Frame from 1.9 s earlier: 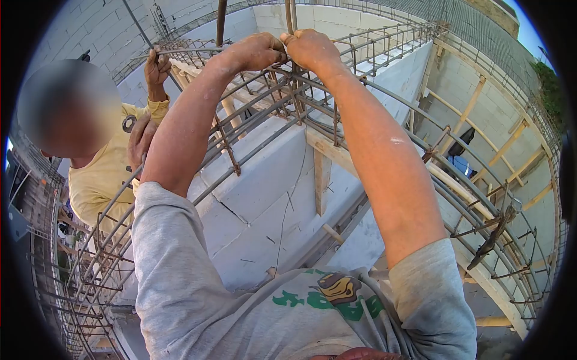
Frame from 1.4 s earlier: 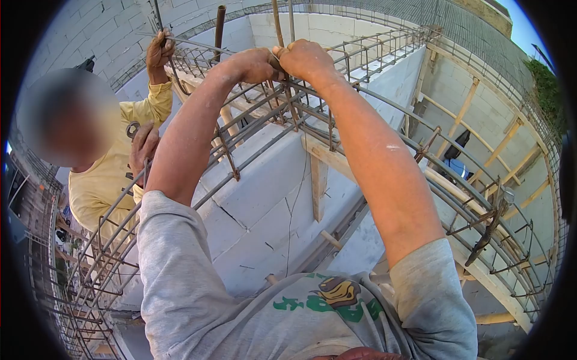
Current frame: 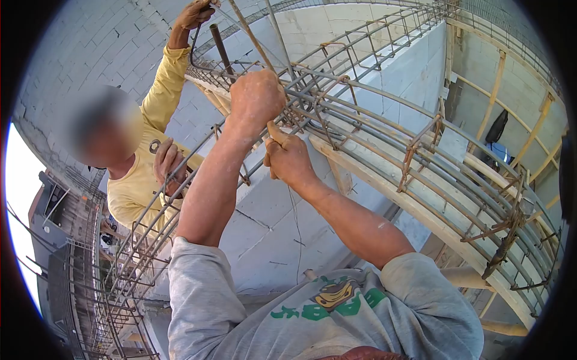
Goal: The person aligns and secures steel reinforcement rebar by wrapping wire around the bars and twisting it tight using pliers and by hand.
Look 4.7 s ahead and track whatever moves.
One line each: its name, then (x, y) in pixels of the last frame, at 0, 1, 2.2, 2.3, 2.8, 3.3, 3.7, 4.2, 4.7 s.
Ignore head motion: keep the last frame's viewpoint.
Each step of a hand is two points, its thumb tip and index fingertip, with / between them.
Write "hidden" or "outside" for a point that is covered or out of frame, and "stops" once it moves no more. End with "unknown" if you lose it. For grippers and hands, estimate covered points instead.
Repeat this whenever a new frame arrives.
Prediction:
long thin tie wire: (294, 207) (307, 214) hidden hidden hidden hidden hidden hidden hidden
left hand: (276, 88)/(268, 92) (285, 103)/(280, 113) (282, 117)/(280, 116) (279, 124)/(279, 119) (261, 99)/(263, 96) (281, 129)/(279, 126) (286, 147)/(281, 133) (292, 170)/(282, 150) (280, 168)/(282, 161)
right hand: (270, 142)/(267, 125) (287, 169)/(278, 156) (273, 108)/(281, 105) (274, 111)/(282, 104) (282, 114)/(286, 109) (281, 109)/(271, 111) (279, 98)/(265, 103) (273, 104)/(286, 99) (302, 72)/(296, 78)

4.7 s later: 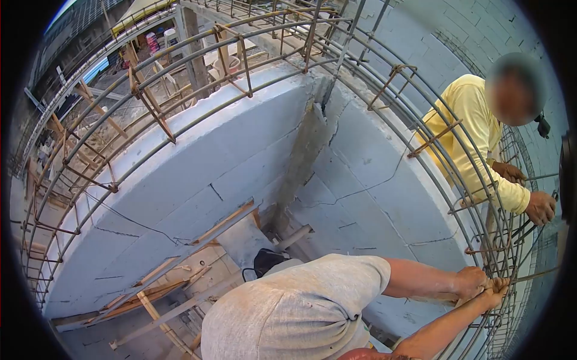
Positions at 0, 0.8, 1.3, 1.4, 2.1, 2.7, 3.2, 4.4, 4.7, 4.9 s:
metal pliers: outside outside outside outside hidden (473, 305) (477, 301) (479, 293) stops
long thin tie wire: hidden hidden (429, 287) (427, 289) (423, 286) (429, 279) (411, 283) (429, 285) (431, 291) (433, 294)
left hand: (477, 292)/(479, 291) (475, 293)/(478, 292) (478, 294)/(483, 292) (477, 293)/(482, 290) (479, 291)/(483, 286) (482, 289)/(488, 283) (478, 293)/(484, 287) (490, 298)/(483, 297) (499, 301)/(488, 291) (500, 298)/(489, 303)
right hand: (508, 284)/(507, 278) (498, 281)/(494, 282) outside outside unknown

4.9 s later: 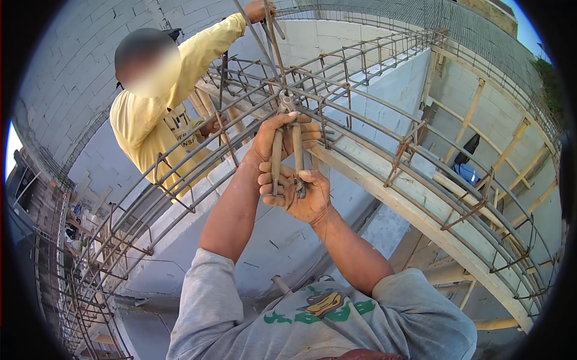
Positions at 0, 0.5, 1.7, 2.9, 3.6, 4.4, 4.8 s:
metal pliers: (287, 147) (284, 151) (286, 151) (280, 151) (290, 148) (290, 143) (279, 156)
long thin tie wire: (275, 229) (287, 223) (274, 234) (256, 220) (287, 225) (303, 217) (263, 227)
left hand: (293, 112)/(307, 121) (293, 122)/(288, 137) (297, 118)/(283, 128) (305, 114)/(279, 135) (299, 127)/(297, 139) (302, 114)/(297, 125) (298, 113)/(276, 135)
right hand: (306, 168)/(265, 167) (281, 174)/(277, 175) (271, 165)/(263, 168) (269, 164)/(255, 167) (289, 163)/(275, 171) (286, 162)/(278, 170) (265, 174)/(259, 178)

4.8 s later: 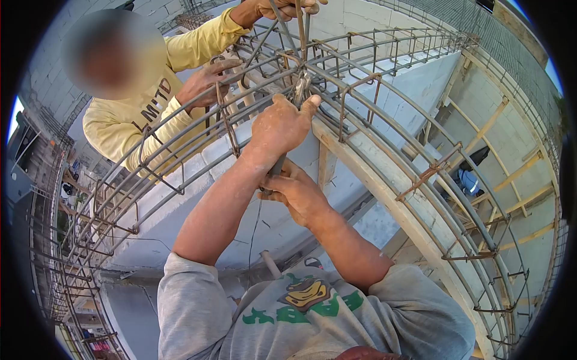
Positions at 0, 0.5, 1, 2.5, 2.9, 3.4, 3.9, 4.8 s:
metal pliers: (284, 144) (303, 148) (353, 206) (503, 276) (489, 272) stops
long thin tie wire: (256, 223) (283, 233) (264, 235) (310, 214) (329, 194) (312, 174) (310, 176) (310, 185)
left hand: (314, 98)/(285, 118) (299, 119)/(287, 133) (288, 182)/(295, 180) (325, 199)/(324, 201) (333, 206)/(334, 205) (311, 183)/(306, 176) (310, 164)/(308, 169) (304, 173)/(301, 172)
right hand: (265, 167)/(258, 168) (282, 177)/(272, 184) (323, 238)/(347, 216) (510, 255)/(510, 259) (338, 210)/(357, 197) (316, 184)/(319, 185) (310, 184)/(312, 185) (318, 195)/(316, 195)

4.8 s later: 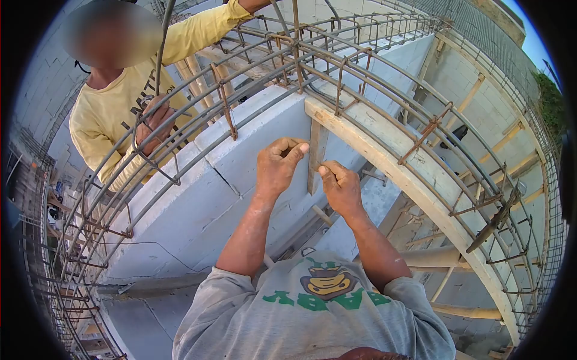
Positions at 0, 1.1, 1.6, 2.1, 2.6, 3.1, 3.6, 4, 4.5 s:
long thin tie wire: (313, 159) (319, 109) (315, 103) (303, 92) (305, 85) (303, 79) stops
left hand: (307, 147)/(301, 147) (291, 82)/(287, 75) (290, 82)/(292, 76) (292, 81)/(294, 81) (292, 82)/(290, 72) (292, 81)/(293, 81) (292, 84)/(296, 83) stops
right hand: (322, 168)/(318, 169) (319, 133)/(318, 128) (320, 125)/(320, 122) (307, 108)/(307, 100) (314, 107)/(314, 89) (311, 92)/(309, 76) (312, 91)/(310, 76) (307, 101)/(306, 80) (309, 96)/(305, 75)

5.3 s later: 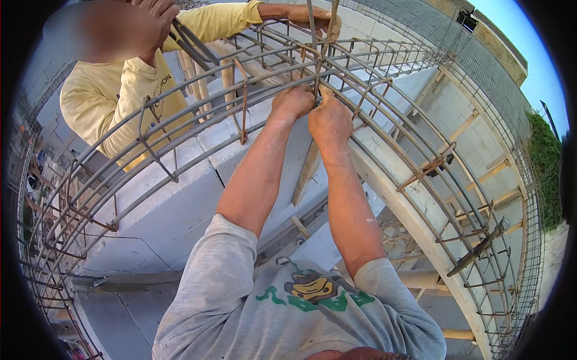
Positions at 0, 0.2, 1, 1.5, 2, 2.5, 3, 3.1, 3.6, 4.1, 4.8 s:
long thin tie wire: (317, 93) (317, 94) (318, 93) (318, 97) (320, 103) (320, 101) (323, 104) (323, 105) (318, 99) (319, 102) (320, 108)
left hand: (305, 99)/(310, 94) (307, 97)/(310, 94) (309, 97)/(309, 89) (315, 90)/(305, 84) (308, 93)/(307, 85) (310, 93)/(304, 82) (305, 97)/(308, 87) (304, 96)/(307, 88) (304, 93)/(304, 91) (308, 98)/(305, 86) (313, 117)/(306, 111)
right hand: (322, 106)/(323, 90) (319, 121)/(322, 93) (328, 112)/(325, 94) (322, 131)/(324, 100) (330, 136)/(328, 108) (327, 127)/(326, 105) (332, 129)/(334, 109) (333, 136)/(336, 115) (327, 128)/(331, 103) (331, 133)/(332, 106) (330, 129)/(334, 108)

